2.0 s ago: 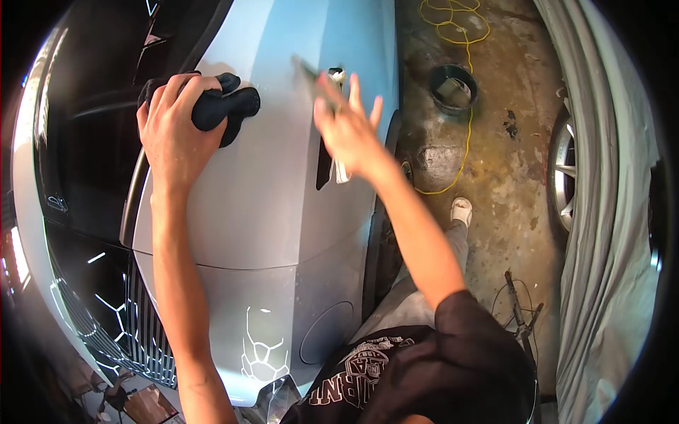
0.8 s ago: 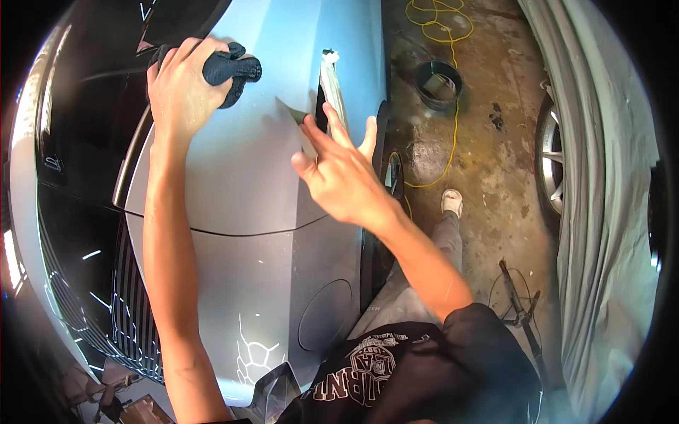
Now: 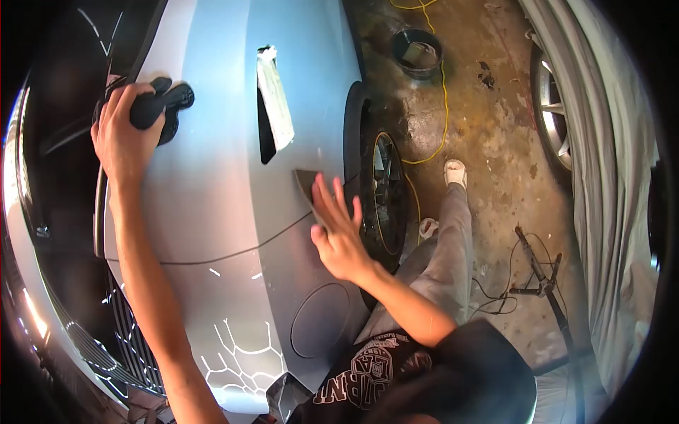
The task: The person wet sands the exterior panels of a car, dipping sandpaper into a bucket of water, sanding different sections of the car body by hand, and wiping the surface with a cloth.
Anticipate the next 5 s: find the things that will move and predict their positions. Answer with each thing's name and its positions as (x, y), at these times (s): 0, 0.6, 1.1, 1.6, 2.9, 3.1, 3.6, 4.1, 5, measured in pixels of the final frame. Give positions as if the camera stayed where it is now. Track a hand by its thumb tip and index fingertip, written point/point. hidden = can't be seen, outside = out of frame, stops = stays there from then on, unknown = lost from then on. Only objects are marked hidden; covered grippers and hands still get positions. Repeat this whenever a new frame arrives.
dark wiping cloth: (154, 106) (157, 107) (157, 107) (149, 108) (425, 151) (453, 112) (444, 67) (434, 85) hidden
green sandpaper pad: (309, 189) (339, 73) (339, 82) (402, 85) (480, 62) (486, 61) (474, 44) (461, 27) (469, 66)
black water bucket: (417, 54) (417, 54) (417, 54) (417, 54) (417, 54) (417, 54) (415, 51) (414, 66) (430, 105)
left hand: (152, 108)/(147, 89) (154, 107)/(147, 88) (155, 110)/(149, 91) (149, 120)/(156, 80) (428, 156)/(427, 145) (456, 112)/(450, 104) (447, 68)/(437, 51) (429, 85)/(429, 81) (447, 120)/(436, 115)
right hand: (310, 215)/(313, 180) (337, 77)/(342, 74) (332, 91)/(341, 84) (399, 83)/(396, 111) (524, 138)/(528, 133) (496, 66)/(490, 60) (467, 40)/(459, 34) (466, 32)/(459, 25) (473, 65)/(465, 59)

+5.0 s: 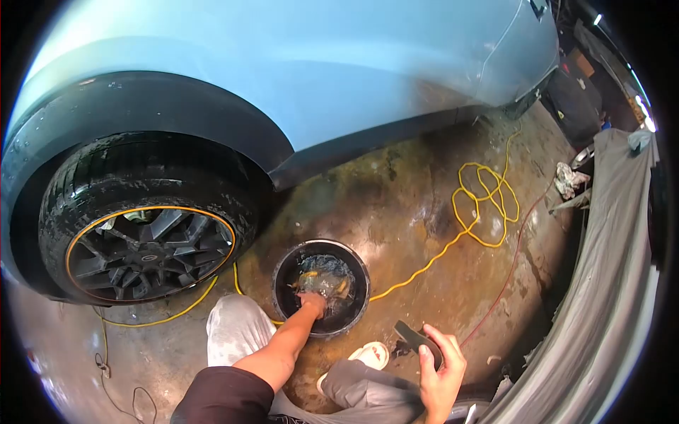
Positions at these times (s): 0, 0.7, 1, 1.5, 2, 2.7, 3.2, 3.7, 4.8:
dark wiping cloth: hidden hidden (150, 56) (332, 237) hidden hidden hidden hidden hidden
green sandpaper pad: (417, 342) (378, 241) (363, 239) (367, 229) (318, 222) (121, 89) (62, 67) (38, 87) (71, 55)
right hand: (423, 350)/(428, 331) (382, 240)/(379, 226) (365, 238)/(360, 225) (370, 228)/(368, 217) (313, 224)/(322, 213) (120, 88)/(114, 72) (63, 71)/(60, 59) unknown

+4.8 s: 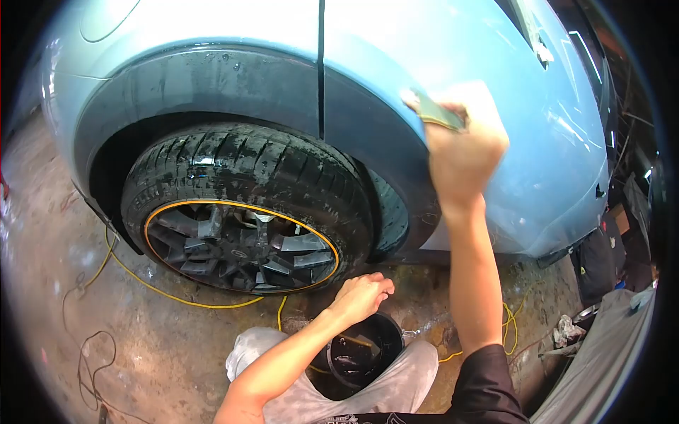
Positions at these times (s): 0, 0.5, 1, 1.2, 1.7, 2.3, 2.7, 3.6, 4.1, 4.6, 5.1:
green sandpaper pad: (437, 112) (444, 122) (446, 128) (443, 121) (420, 96) (368, 37) (457, 149) (456, 221) (468, 209) (465, 205) (457, 211)
left hand: (384, 295)/(388, 291) (380, 299)/(385, 294) (380, 299)/(384, 295) (388, 302)/(391, 298) (384, 299)/(389, 294) (381, 300)/(385, 295) (388, 306)/(392, 302) (385, 310)/(390, 305) (386, 309)/(390, 305) (382, 312)/(386, 307) (381, 314)/(385, 309)
right hand: (419, 100)/(441, 106) (424, 112)/(439, 109) (433, 116)/(448, 118) (430, 109)/(445, 113) (408, 89)/(421, 86) (366, 54)/(379, 45) (443, 140)/(460, 139) (443, 207)/(458, 213) (454, 195)/(468, 202) (453, 192)/(465, 200) (448, 201)/(462, 204)

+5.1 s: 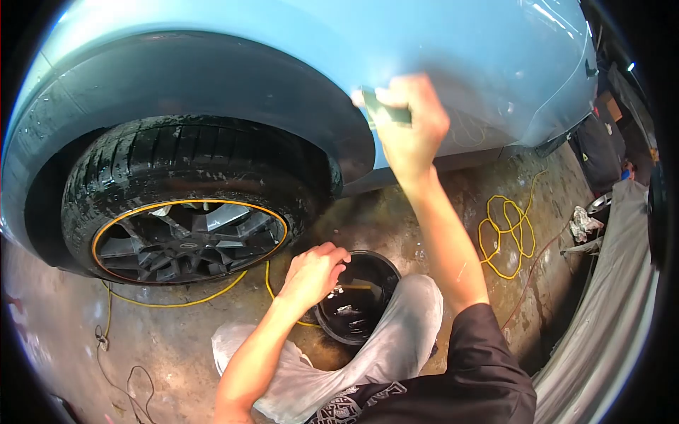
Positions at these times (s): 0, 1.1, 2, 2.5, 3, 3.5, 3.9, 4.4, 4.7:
green sandpaper pad: (384, 108) (395, 142) (400, 134) (397, 134) (402, 137) (382, 103) (345, 71) (308, 33) (378, 80)
left hand: (343, 268)/(347, 260) (362, 291)/(367, 281) (360, 295)/(364, 286) (360, 291)/(363, 284) (360, 293)/(363, 285) (354, 289)/(358, 279) (343, 282)/(349, 273) (329, 275)/(332, 267) (319, 270)/(324, 261)
right hand: (367, 99)/(386, 95) (385, 132)/(397, 133) (392, 124)/(401, 124) (385, 124)/(398, 124) (383, 126)/(401, 128) (368, 93)/(385, 91) (334, 57)/(348, 56) (298, 24)/(305, 10) (348, 69)/(369, 74)

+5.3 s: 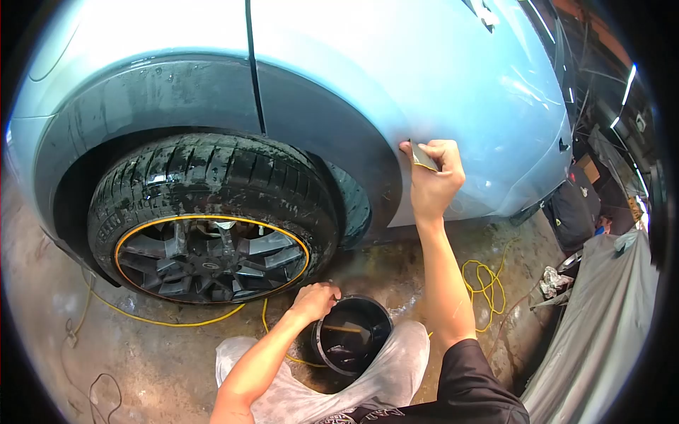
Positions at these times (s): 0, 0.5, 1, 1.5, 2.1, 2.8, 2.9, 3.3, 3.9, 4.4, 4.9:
green sandpaper pad: (423, 158) (404, 130) (408, 134) (364, 104) (305, 77) (387, 132) (411, 165) (391, 140) (413, 191) (410, 206) (422, 203)
left hand: (331, 303)/(335, 297) (328, 301)/(332, 294) (325, 302)/(329, 296) (326, 299)/(329, 294) (330, 297)/(333, 292) (331, 298)/(335, 293) (332, 300)/(335, 296) (333, 297)/(336, 292) (335, 302)/(339, 297) (341, 309)/(344, 303) (344, 310)/(346, 304)
right hand: (406, 144)/(416, 145) (387, 117)/(398, 112) (389, 121)/(404, 126) (347, 89)/(353, 81) (308, 83)/(315, 68) (372, 119)/(388, 117) (394, 148)/(408, 150) (383, 126)/(396, 125) (401, 178)/(416, 184) (397, 193)/(412, 200) (410, 190)/(422, 195)

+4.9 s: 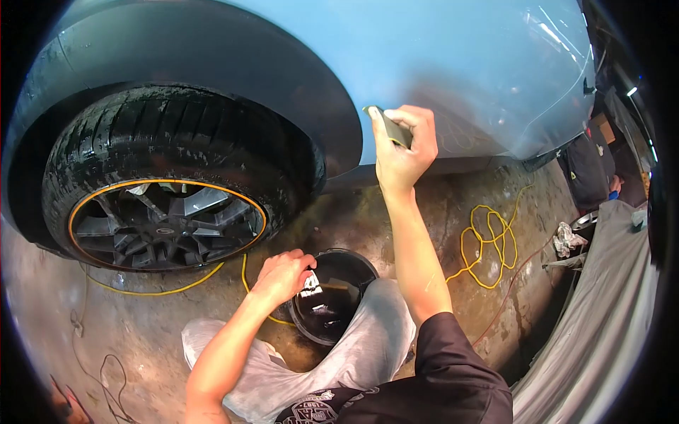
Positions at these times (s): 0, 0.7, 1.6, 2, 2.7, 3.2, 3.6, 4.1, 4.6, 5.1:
green sandpaper pad: (393, 128) (385, 139) (380, 128) (383, 126) (389, 143) (389, 137) (387, 126) (387, 131) (385, 142) (385, 150)
right hand: (373, 110)/(391, 115) (364, 124)/(381, 125) (357, 114)/(377, 115) (364, 113)/(379, 112) (376, 132)/(386, 131) (375, 125)/(388, 124) (369, 115)/(381, 114) (371, 120)/(386, 120) (375, 132)/(383, 131) (371, 140)/(380, 140)

